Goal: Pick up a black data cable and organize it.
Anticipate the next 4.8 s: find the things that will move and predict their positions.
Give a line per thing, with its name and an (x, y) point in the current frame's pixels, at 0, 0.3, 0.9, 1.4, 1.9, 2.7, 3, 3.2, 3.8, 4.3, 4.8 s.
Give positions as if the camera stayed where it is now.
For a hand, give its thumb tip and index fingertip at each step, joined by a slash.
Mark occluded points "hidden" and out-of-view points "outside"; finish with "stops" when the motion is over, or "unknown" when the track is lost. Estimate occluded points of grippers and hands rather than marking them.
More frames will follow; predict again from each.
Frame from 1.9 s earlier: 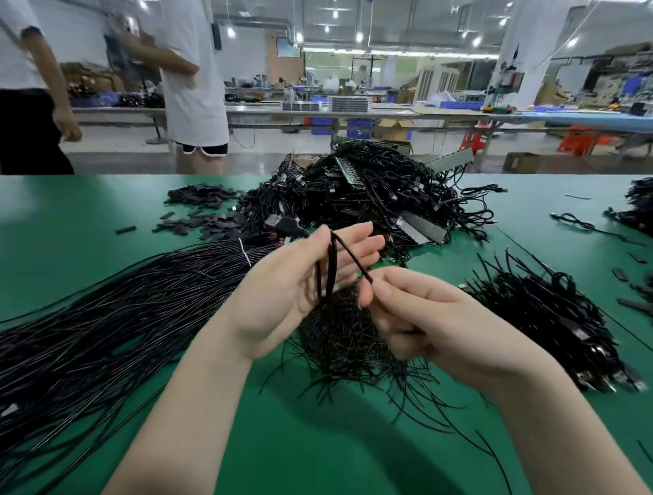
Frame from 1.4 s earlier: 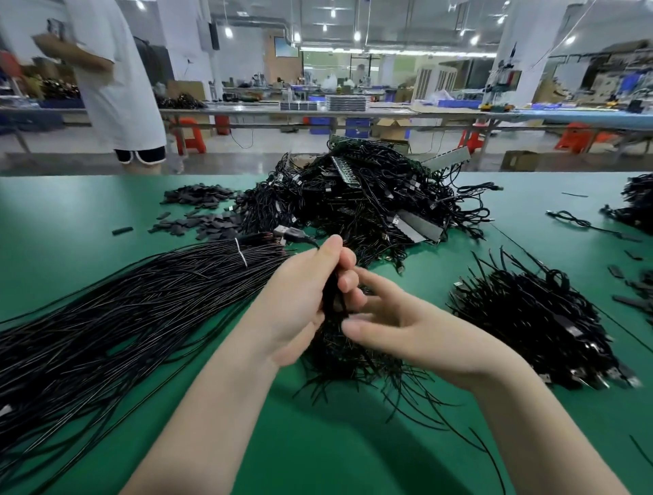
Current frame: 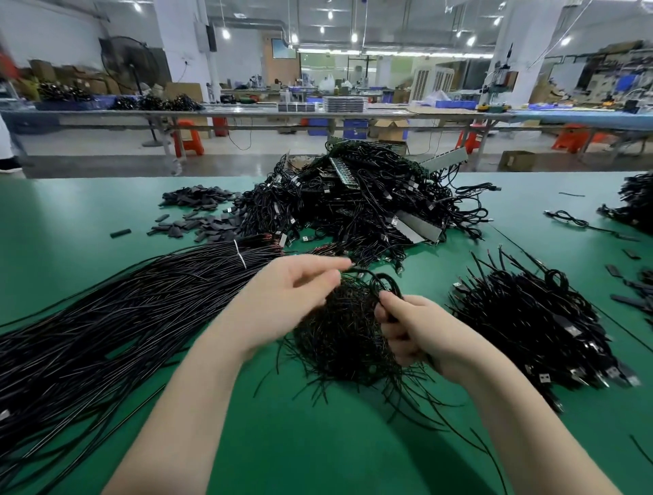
black USB data cable: (388, 291) (374, 346) (348, 317) (271, 241) (316, 246) (328, 252) (326, 254) (339, 265) (363, 306) (371, 310) (374, 319)
black twist tie: hidden hidden hidden hidden hidden hidden (385, 291) (385, 279) (367, 286) (376, 295) (369, 297)
left hand: (347, 276)/(357, 253) (385, 351)/(397, 319) (353, 321)/(342, 335) (269, 217)/(289, 226) (316, 247)/(330, 260) (327, 257)/(337, 277) (326, 258)/(337, 276) (339, 269)/(346, 287) (372, 306)/(343, 326) (374, 313)/(367, 339) (374, 320)/(366, 338)
right hand: (377, 291)/(385, 317) (361, 338)/(384, 362) (347, 315)/(351, 322) (365, 327)/(370, 321) (392, 303)/(395, 310) (362, 322)/(366, 312) (387, 291)/(385, 293) (394, 274)/(393, 279) (373, 281)/(371, 284) (378, 275)/(380, 282) (373, 287)/(374, 292)

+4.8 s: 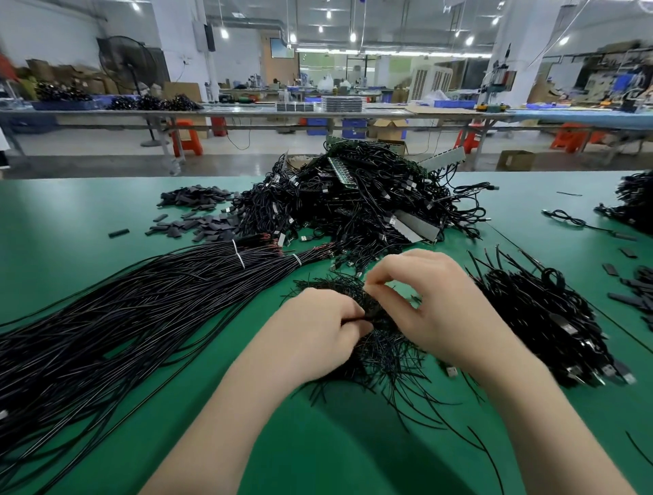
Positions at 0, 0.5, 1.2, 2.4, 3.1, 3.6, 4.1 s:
black USB data cable: (371, 317) (344, 261) (356, 260) (346, 257) (368, 294) (344, 280) (358, 284)
black twist tie: (366, 296) (362, 265) (365, 268) (354, 264) (354, 270) (355, 274) hidden
left hand: (372, 318)/(363, 337) (355, 259)/(367, 274) (356, 260)/(365, 270) (348, 260)/(353, 250) (348, 283)/(386, 278) (355, 271)/(365, 287) (347, 279)/(371, 268)
right hand: (370, 285)/(371, 291) (378, 261)/(378, 272) (364, 267)/(359, 294) (355, 265)/(355, 268) (350, 294)/(364, 310) (370, 272)/(371, 286) (371, 254)/(352, 297)

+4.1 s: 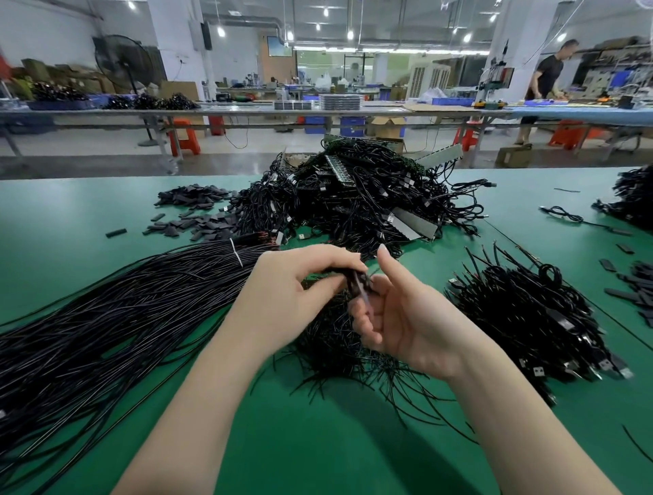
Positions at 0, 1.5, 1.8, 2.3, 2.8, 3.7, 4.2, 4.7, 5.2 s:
black USB data cable: (355, 281) (335, 265) (348, 264) (368, 257) (356, 255) (352, 266) (346, 257) (352, 259) (392, 251)
black twist tie: hidden (348, 271) (348, 268) (376, 250) (364, 250) (365, 265) (353, 255) (361, 262) hidden
left hand: (344, 276)/(369, 265) (340, 260)/(337, 261) (344, 265)/(361, 261) (367, 262)/(382, 244) (355, 259)/(365, 257) (356, 275)/(365, 274) (352, 261)/(351, 262) (357, 273)/(339, 293) (363, 285)/(361, 229)
right hand: (368, 251)/(349, 294) (355, 267)/(354, 278) (343, 273)/(344, 251) (371, 251)/(361, 248) (373, 242)/(361, 250) (374, 248)/(369, 263) (353, 261)/(347, 260) (368, 265)/(370, 258) (386, 257)/(372, 260)

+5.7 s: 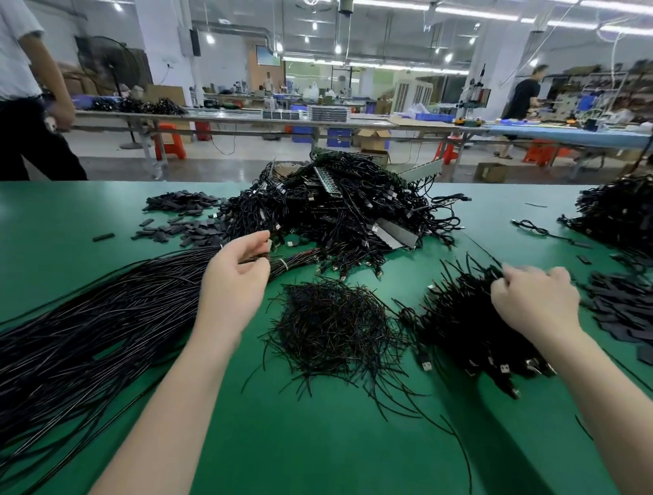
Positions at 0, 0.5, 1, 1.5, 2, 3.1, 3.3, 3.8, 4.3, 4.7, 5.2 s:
black USB data cable: hidden hidden (182, 291) (197, 269) (90, 273) (312, 283) (303, 285) (301, 296) (331, 253) (344, 314) (338, 277)
left hand: (263, 258)/(269, 226) (191, 310)/(179, 309) (180, 285)/(182, 293) (196, 271)/(197, 272) (80, 306)/(92, 311) (306, 217)/(334, 219) (300, 216)/(336, 224) (309, 225)/(343, 233) (325, 232)/(363, 232) (369, 285)/(369, 350) (348, 233)/(350, 290)
right hand: (507, 281)/(507, 281) (314, 352)/(307, 333) (315, 380)/(306, 371) (211, 282)/(213, 240) (221, 68)/(204, 63) (332, 303)/(324, 286) (297, 297)/(293, 299) (294, 317)/(282, 341) (373, 274)/(344, 277) (357, 295)/(390, 321) (335, 313)/(364, 337)

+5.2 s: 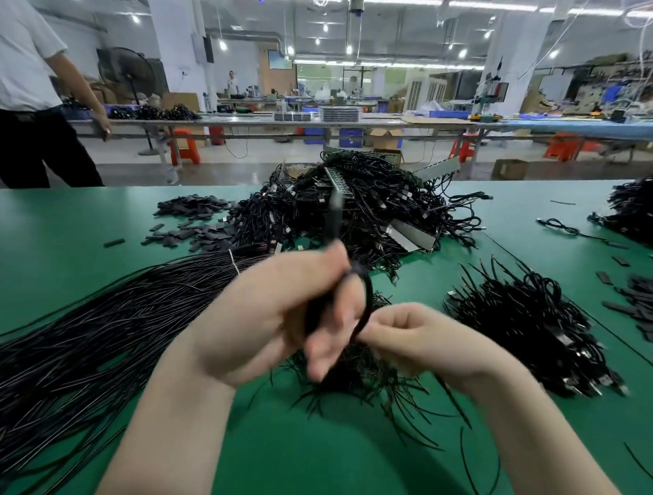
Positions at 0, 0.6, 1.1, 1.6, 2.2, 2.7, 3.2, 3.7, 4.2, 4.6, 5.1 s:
black USB data cable: (347, 291) (336, 278) (331, 279) (349, 303) (346, 281) (367, 320) (357, 365) (340, 341) (349, 329) (287, 249) (311, 237)
left hand: (357, 242)/(359, 313) (326, 222)/(367, 235) (324, 230)/(355, 240) (361, 253)/(375, 288) (360, 264)/(378, 293) (342, 296)/(354, 245) (365, 385)/(353, 369) (343, 340)/(331, 344) (340, 318)/(328, 334) (290, 249)/(310, 258) (308, 239)/(324, 262)
right hand: (344, 330)/(378, 356) (346, 283)/(339, 321) (344, 294)/(349, 336) (331, 309)/(341, 317) (347, 315)/(344, 288) (354, 308)/(366, 331) (350, 366)/(375, 389) (340, 337)/(343, 347) (367, 305)/(357, 334) (355, 337)/(360, 325) (352, 338)/(352, 330)

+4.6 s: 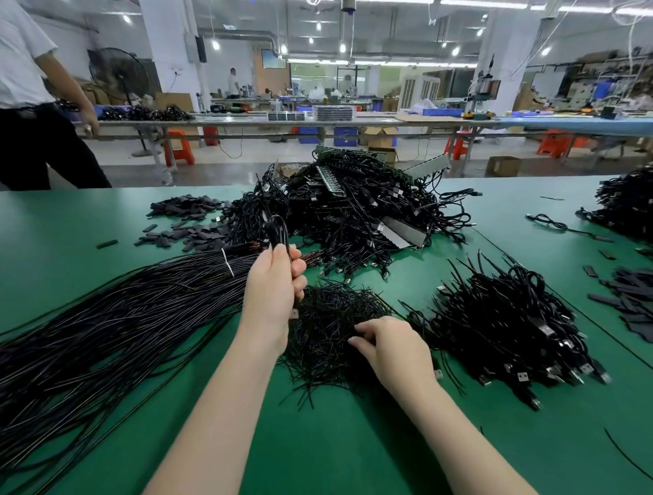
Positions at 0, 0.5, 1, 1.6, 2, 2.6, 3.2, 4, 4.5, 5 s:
black USB data cable: (279, 245) (301, 233) (320, 249) (346, 271) (342, 285) (378, 337) (342, 269) (354, 259) (342, 260) (340, 274)
black twist tie: hidden hidden (394, 276) (372, 250) (352, 269) (375, 314) (349, 273) (358, 264) (345, 268) (346, 272)
left hand: (281, 246)/(301, 254) (298, 235)/(314, 257) (314, 251)/(326, 274) (348, 270)/(338, 296) (323, 299)/(328, 295) (372, 330)/(350, 351) (340, 266)/(346, 287) (353, 259)/(335, 287) (333, 259)/(331, 288) (342, 258)/(348, 276)
right hand: (347, 331)/(353, 320) (344, 332)/(345, 324) (387, 282)/(383, 286) (357, 269)/(358, 265) (342, 278)/(347, 285) (373, 309)/(386, 314) (358, 273)/(359, 280) (356, 265)/(352, 271) (349, 270)/(351, 275) (370, 261)/(362, 275)

